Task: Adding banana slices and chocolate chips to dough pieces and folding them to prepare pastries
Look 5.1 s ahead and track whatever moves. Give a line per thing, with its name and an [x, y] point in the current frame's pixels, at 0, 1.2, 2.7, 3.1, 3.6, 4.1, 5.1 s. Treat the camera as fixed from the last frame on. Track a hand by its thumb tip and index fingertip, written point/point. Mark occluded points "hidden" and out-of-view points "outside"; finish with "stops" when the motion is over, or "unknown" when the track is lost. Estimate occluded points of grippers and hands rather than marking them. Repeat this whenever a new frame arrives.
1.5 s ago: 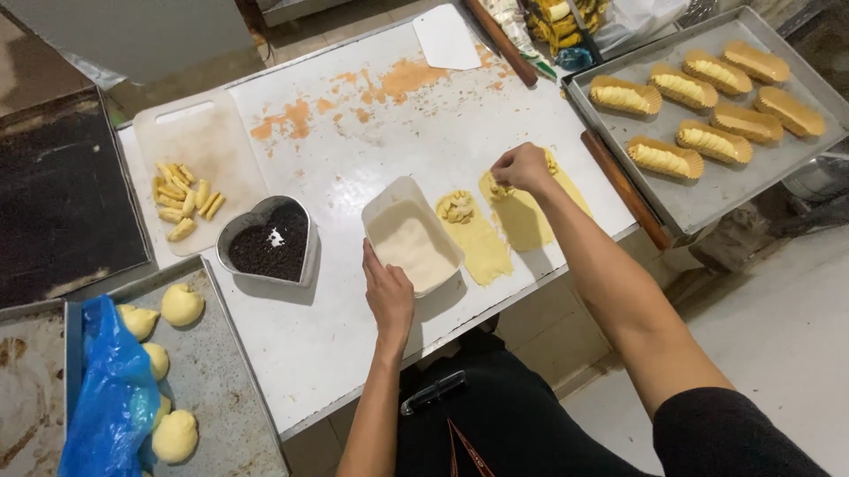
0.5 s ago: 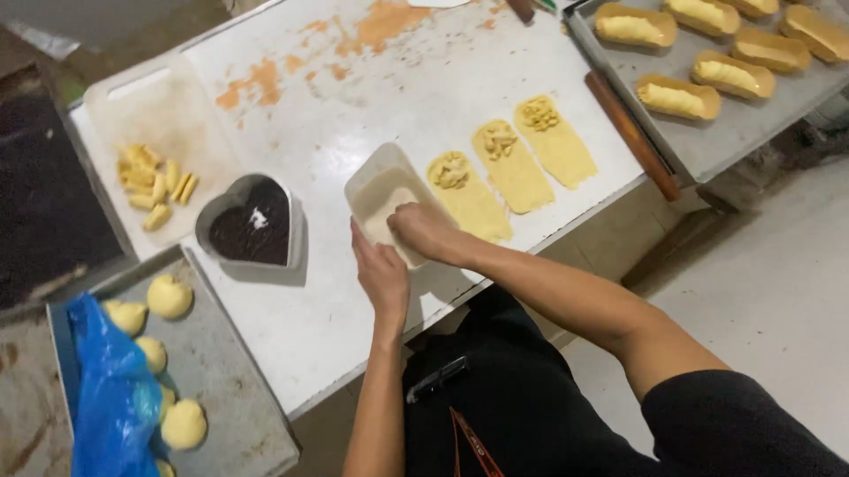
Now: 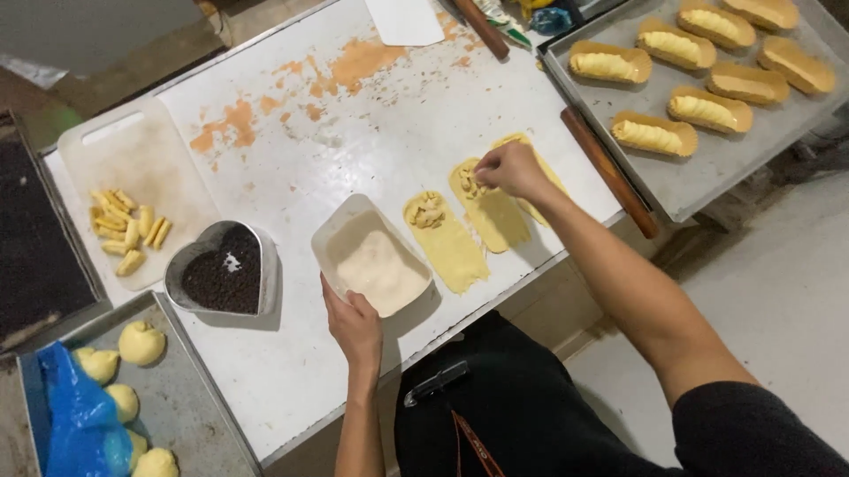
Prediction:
translucent plastic sugar container: [373, 257] [372, 265] [380, 257] [383, 251] [323, 354] [247, 389] [239, 388]
heart-shaped tin of chocolate chips: [222, 270] [222, 270] [222, 270] [222, 270] [222, 270] [222, 270] [399, 294]
left hand: [349, 295]/[321, 271] [352, 288]/[331, 280] [346, 295]/[327, 266] [352, 298]/[332, 263] [273, 405]/[255, 372] [212, 468]/[176, 449] [356, 308]/[345, 290]
right hand: [473, 182]/[470, 175] [533, 143]/[525, 134] [534, 144]/[526, 136] [535, 136]/[551, 141] [543, 131]/[556, 138] [362, 215]/[358, 195] [393, 309]/[389, 277]

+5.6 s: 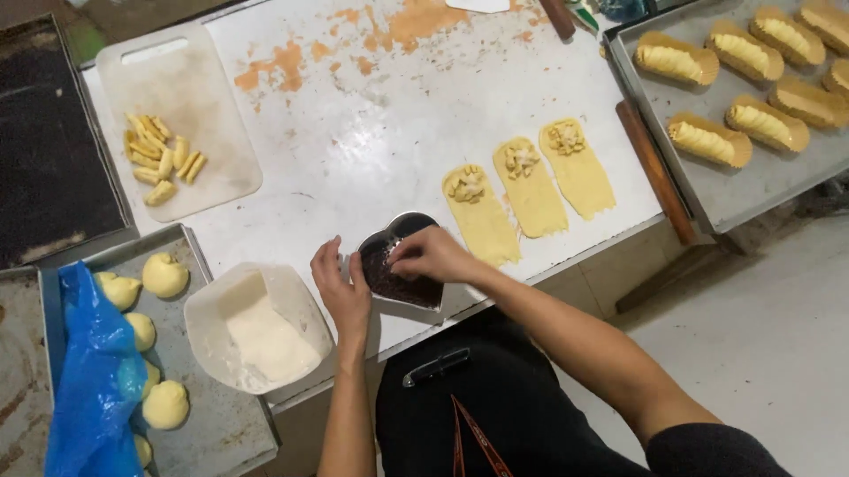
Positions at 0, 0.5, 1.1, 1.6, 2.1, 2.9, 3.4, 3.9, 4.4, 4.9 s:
left hand: [355, 253]/[341, 237] [359, 271]/[344, 251] [355, 276]/[339, 255] [353, 281]/[336, 260] [356, 270]/[347, 254] [380, 250]/[350, 232] [521, 178]/[515, 160] [533, 156]/[523, 150] [530, 164]/[517, 157] [528, 177]/[522, 180]
right hand: [395, 265]/[395, 257] [471, 183]/[469, 173] [473, 182]/[463, 176] [468, 202]/[476, 196] [416, 263]/[410, 255] [406, 272]/[401, 259] [523, 157]/[519, 150] [535, 149]/[524, 144] [538, 144]/[526, 135] [547, 163]/[547, 159]

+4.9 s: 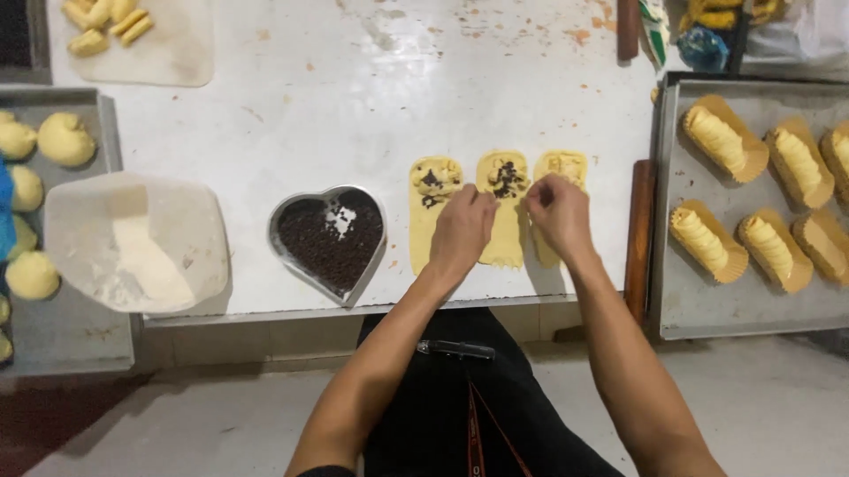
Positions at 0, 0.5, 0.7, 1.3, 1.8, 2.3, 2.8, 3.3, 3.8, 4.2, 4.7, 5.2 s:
left hand: [495, 208]/[488, 207] [266, 252]/[245, 234] [275, 251]/[258, 228] [283, 257]/[256, 240] [541, 203]/[550, 182] [554, 182]/[559, 177] [571, 174]/[571, 182] [552, 209]/[545, 204] [557, 204]/[548, 203] [519, 238]/[516, 226] [324, 306]/[326, 295] [404, 291]/[412, 281]
right hand: [528, 197]/[530, 193] [343, 257]/[334, 235] [324, 259]/[317, 246] [329, 270]/[324, 260] [569, 178]/[570, 167] [577, 182]/[568, 172] [600, 187]/[574, 180] [576, 218]/[578, 213] [563, 208]/[576, 213] [565, 214]/[557, 212] [339, 250]/[335, 251] [402, 205]/[400, 192]

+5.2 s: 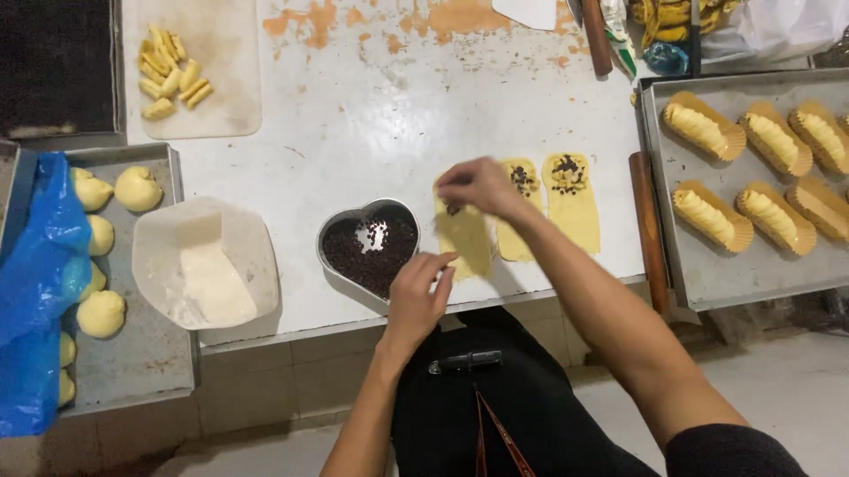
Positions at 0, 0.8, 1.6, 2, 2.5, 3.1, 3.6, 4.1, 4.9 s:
flat dough strip with banana filling: [572, 203] [572, 203] [572, 203] [572, 203] [564, 209] [578, 204] [588, 207] [586, 199] [589, 196]
left hand: [451, 267]/[457, 256] [449, 256]/[455, 245] [526, 219]/[530, 211] [559, 192]/[561, 184] [556, 157]/[551, 156] [567, 159]/[563, 151] [584, 176]/[580, 170] [596, 230]/[584, 201] [589, 220]/[590, 199]
right hand: [436, 199]/[432, 190] [475, 179]/[470, 173] [590, 168]/[582, 162] [596, 157]/[592, 151] [586, 152]/[583, 149] [601, 147]/[593, 143] [592, 175]/[594, 171] [594, 223]/[594, 202] [592, 220]/[588, 204]

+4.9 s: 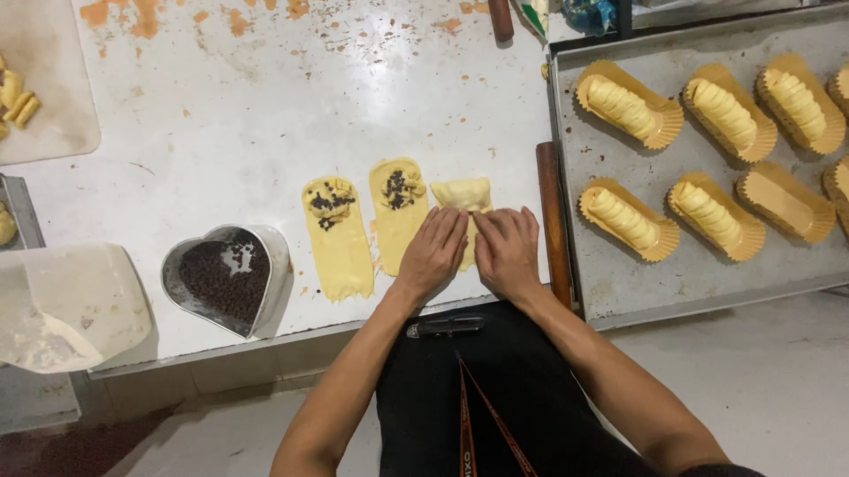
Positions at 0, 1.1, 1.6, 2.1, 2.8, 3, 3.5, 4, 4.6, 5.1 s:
heart-shaped tin of chocolate chips: [223, 278] [223, 278] [223, 278] [223, 278] [223, 278] [223, 278] [223, 278] [223, 278] [220, 284] [168, 274]
flat dough strip with banana filling: [399, 212] [399, 212] [403, 224] [397, 223] [396, 225] [398, 221] [399, 226] [399, 230] [379, 249] [379, 249]
left hand: [469, 237]/[469, 213] [448, 200]/[445, 182] [381, 171]/[380, 168] [387, 169]/[388, 165] [383, 167]/[388, 164] [378, 168]/[378, 169] [407, 254]/[391, 227] [399, 246]/[393, 224] [273, 241]/[235, 213] [267, 236]/[264, 214]
right hand: [477, 235]/[473, 216] [483, 196]/[476, 182] [401, 167]/[402, 161] [413, 194]/[388, 152] [398, 165]/[395, 159] [412, 163]/[407, 155] [410, 250]/[406, 227] [413, 250]/[408, 227] [372, 210]/[363, 200] [342, 196]/[327, 194]

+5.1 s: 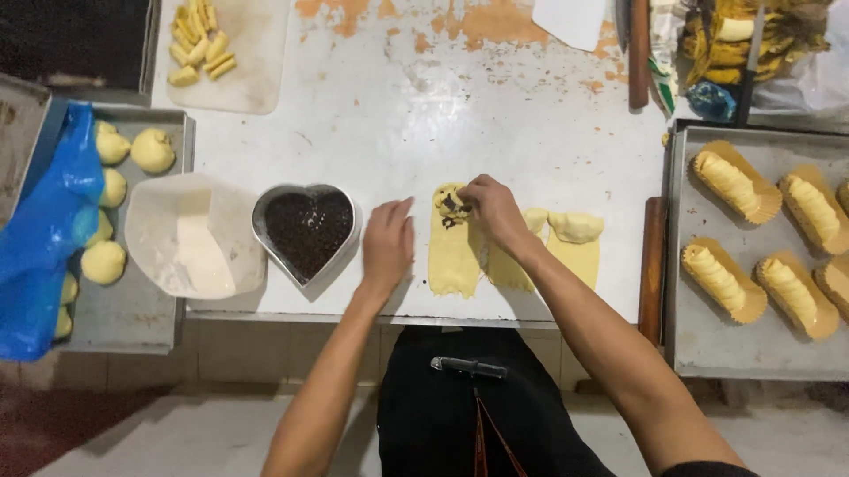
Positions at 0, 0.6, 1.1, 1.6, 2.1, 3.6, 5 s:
flat dough strip with banana filling: [512, 254] [512, 254] [512, 254] [512, 254] [512, 254] [524, 232] [524, 239]
left hand: [407, 216]/[411, 196] [448, 181]/[447, 181] [443, 167]/[446, 162] [448, 265]/[445, 234] [452, 253]/[449, 235] [536, 233]/[541, 230] [482, 238]/[475, 218]
right hand: [471, 198]/[458, 194] [470, 189]/[469, 184] [478, 167]/[472, 163] [464, 258]/[462, 238] [465, 260]/[461, 246] [563, 251]/[563, 241] [579, 99]/[588, 77]

